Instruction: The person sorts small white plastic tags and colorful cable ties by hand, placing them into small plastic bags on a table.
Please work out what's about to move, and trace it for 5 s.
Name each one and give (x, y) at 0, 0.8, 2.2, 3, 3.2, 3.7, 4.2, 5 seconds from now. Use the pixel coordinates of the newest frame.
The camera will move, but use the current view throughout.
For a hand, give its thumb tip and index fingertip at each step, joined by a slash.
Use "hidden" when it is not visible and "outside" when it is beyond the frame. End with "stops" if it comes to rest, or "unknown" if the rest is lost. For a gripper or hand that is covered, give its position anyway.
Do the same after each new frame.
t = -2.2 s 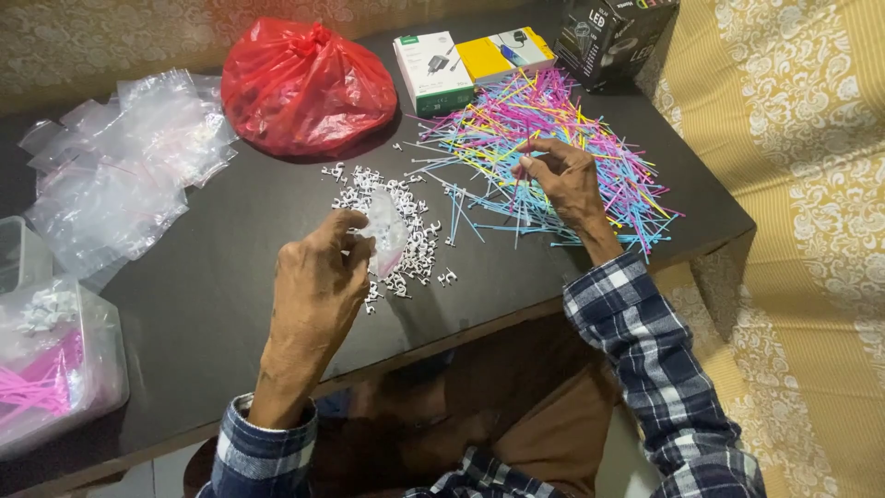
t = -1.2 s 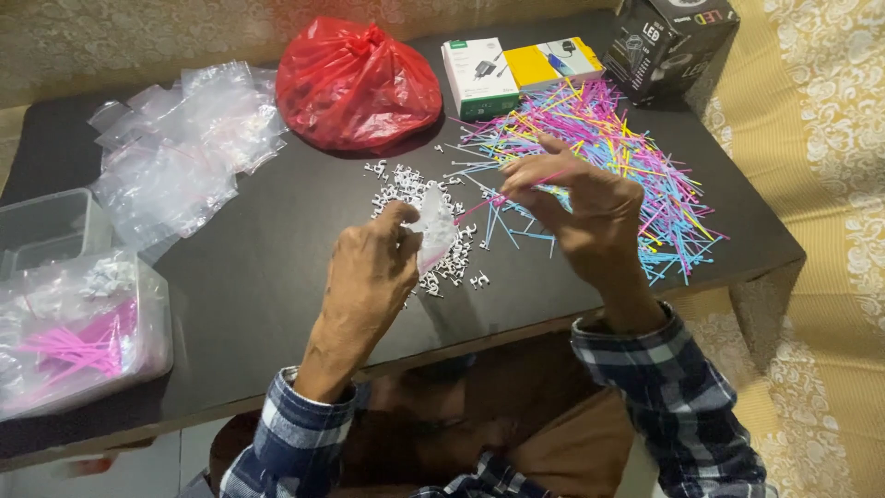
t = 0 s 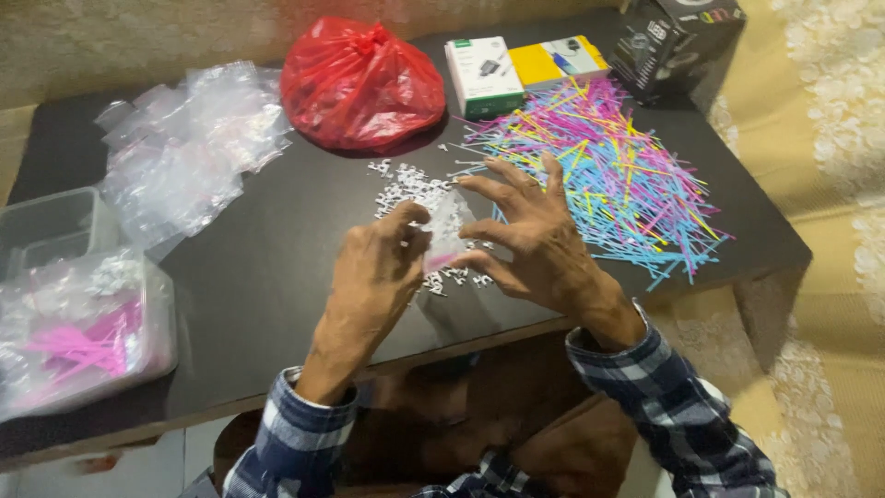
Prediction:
small clear plastic bag: (444, 232) (450, 236) (458, 242) (465, 241) (468, 241) (470, 244) (477, 251) (489, 258)
pink cable tie: hidden hidden (623, 151) (556, 200) (529, 211) (493, 226) (493, 240) (487, 270)
left hand: (420, 236)/(428, 220) (426, 231)/(429, 229) (433, 235)/(439, 232) (435, 236)/(449, 235) (437, 236)/(451, 234) (448, 234)/(461, 239) (454, 238)/(467, 244) (467, 237)/(481, 240)
right hand: (451, 260)/(462, 237) (612, 188)/(609, 181) (611, 173)/(616, 177) (549, 204)/(549, 198) (502, 231)/(503, 220) (471, 248)/(469, 231) (480, 258)/(477, 247) (494, 271)/(487, 260)

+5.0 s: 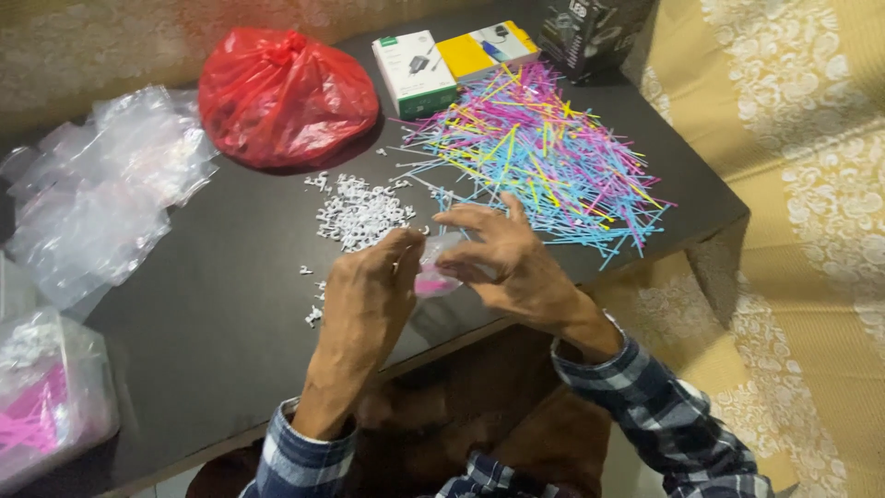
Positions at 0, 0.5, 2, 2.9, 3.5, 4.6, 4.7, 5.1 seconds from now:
small clear plastic bag: (437, 264) (450, 255) (453, 252) (463, 236) (460, 236) stops
left hand: (411, 246)/(426, 246) (419, 248)/(434, 243) (422, 248)/(437, 241) (438, 225)/(449, 220) (438, 228)/(449, 221) (432, 225)/(442, 221) stops
right hand: (445, 276)/(436, 266) (533, 210)/(527, 206) (596, 187)/(591, 186) (599, 184)/(590, 178) (596, 183)/(588, 178) (578, 207)/(571, 206) (581, 201)/(579, 203) (569, 214)/(572, 210)

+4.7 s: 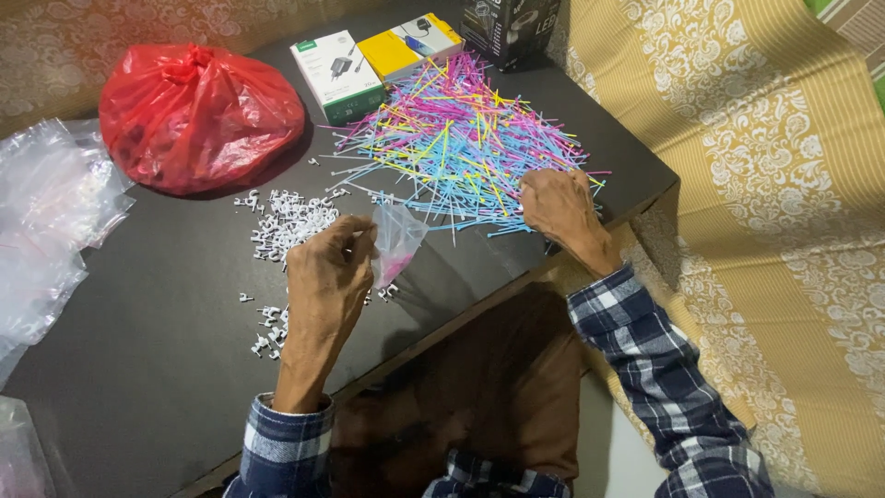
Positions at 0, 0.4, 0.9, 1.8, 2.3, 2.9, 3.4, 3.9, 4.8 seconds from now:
pink cable tie: hidden (504, 185) (525, 177) (497, 147) (473, 141) (424, 194) (408, 248) hidden hidden
left hand: (370, 236)/(379, 229) (369, 235)/(378, 231) (371, 236)/(380, 229) (371, 231)/(380, 223) (373, 226)/(383, 216) (379, 218)/(388, 210) (381, 220)/(389, 212) (371, 231)/(381, 226) (373, 241)/(388, 229)
right hand: (524, 189)/(523, 190) (515, 203)/(518, 198) (539, 181)/(528, 178) (511, 147)/(501, 140) (495, 134)/(486, 133) (455, 180)/(437, 177) (425, 185)/(402, 169) (507, 140)/(498, 132) (513, 156)/(508, 146)

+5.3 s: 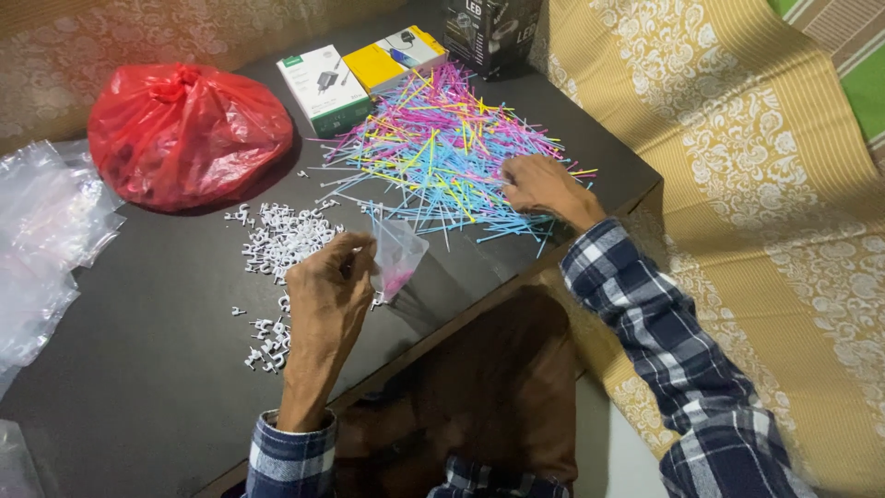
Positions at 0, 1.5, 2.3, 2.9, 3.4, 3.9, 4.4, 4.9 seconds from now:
small clear plastic bag: (397, 257) (395, 258) (400, 264) (403, 264) (399, 264) (403, 265) (396, 272) (396, 276)
left hand: (367, 257)/(378, 249) (365, 257)/(379, 249) (372, 257)/(382, 252) (376, 257)/(385, 249) (369, 262)/(382, 256) (375, 260)/(385, 253) (366, 264)/(378, 260) (366, 273)/(380, 267)
right hand: (507, 188)/(509, 186) (499, 144)/(490, 140) (510, 181)/(515, 170) (509, 193)/(504, 181) (513, 160)/(508, 157) (481, 153)/(472, 149) (493, 192)/(486, 185) (516, 139)/(513, 145)

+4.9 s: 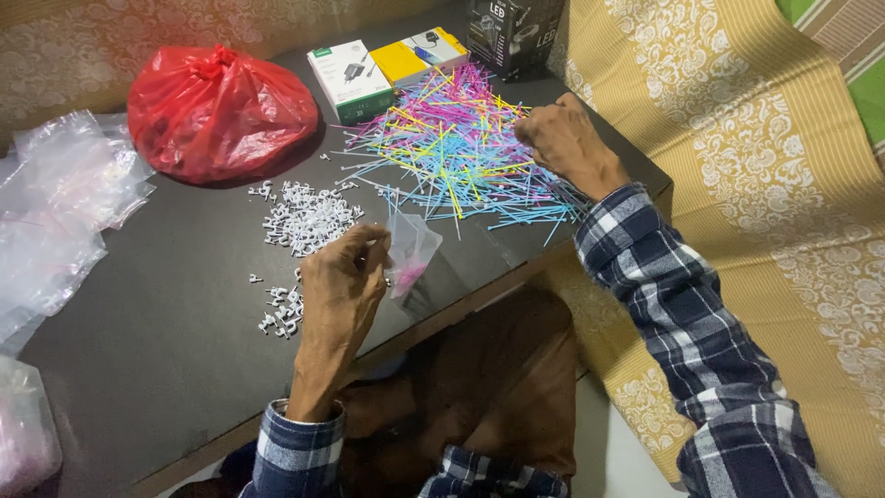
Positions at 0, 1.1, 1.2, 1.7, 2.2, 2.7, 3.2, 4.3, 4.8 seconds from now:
small clear plastic bag: (411, 250) (406, 245) (405, 245) (394, 242) (377, 243) (376, 242) (381, 252) (390, 248) (389, 248)
pink cable tie: hidden (516, 130) (522, 110) (519, 106) (451, 164) (409, 194) (383, 215) (384, 253) (383, 255)
left hand: (383, 246)/(396, 241) (380, 243)/(391, 235) (376, 243)/(388, 235) (366, 237)/(376, 234) (351, 225)/(358, 223) (352, 225)/(361, 222) (356, 234)/(367, 228) (364, 235)/(372, 230) (364, 235)/(370, 231)
right hand: (531, 140)/(527, 145) (507, 148)/(506, 140) (507, 145)/(506, 137) (491, 136)/(493, 127) (446, 156)/(445, 147) (380, 211)/(378, 203) (372, 234)/(377, 227) (564, 186)/(552, 184) (548, 181)/(544, 173)

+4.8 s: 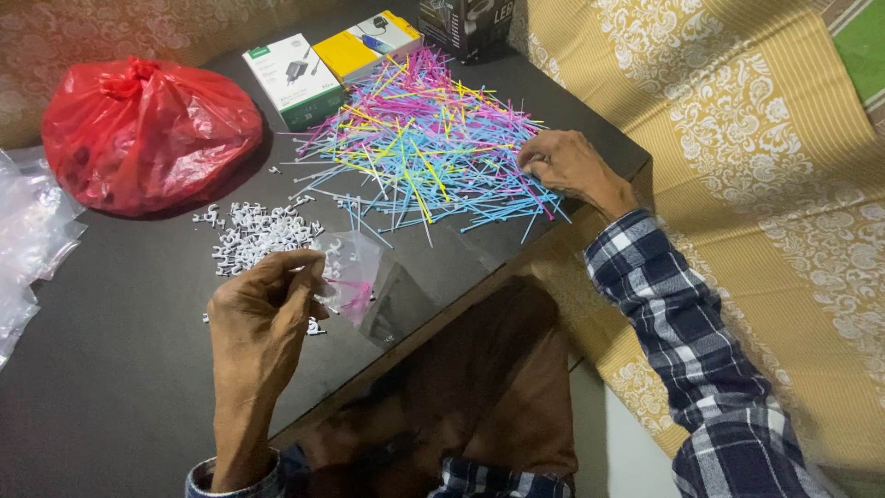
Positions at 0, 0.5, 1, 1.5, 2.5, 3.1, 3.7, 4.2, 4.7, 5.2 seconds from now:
small clear plastic bag: (351, 275) (351, 279) (353, 276) (357, 280) (351, 279) (353, 278) (346, 287) (347, 287) (333, 287) (332, 290)
pink cable tie: hidden hidden (501, 133) (341, 246) (342, 284) (343, 282) hidden hidden hidden hidden
left hand: (320, 265)/(327, 258) (321, 268)/(329, 261) (319, 268)/(330, 253) (325, 269)/(339, 267) (318, 268)/(329, 262) (321, 269)/(331, 261) (313, 277)/(325, 270) (312, 275)/(323, 267) (299, 279)/(312, 270) (301, 285)/(312, 275)
right hand: (524, 169)/(519, 162) (520, 148)/(515, 142) (511, 96)/(514, 93) (351, 231)/(350, 220) (527, 186)/(535, 187) (525, 166)/(519, 160) (495, 149)/(491, 147) (460, 163)/(453, 157) (464, 172)/(444, 165) (433, 200)/(445, 188)

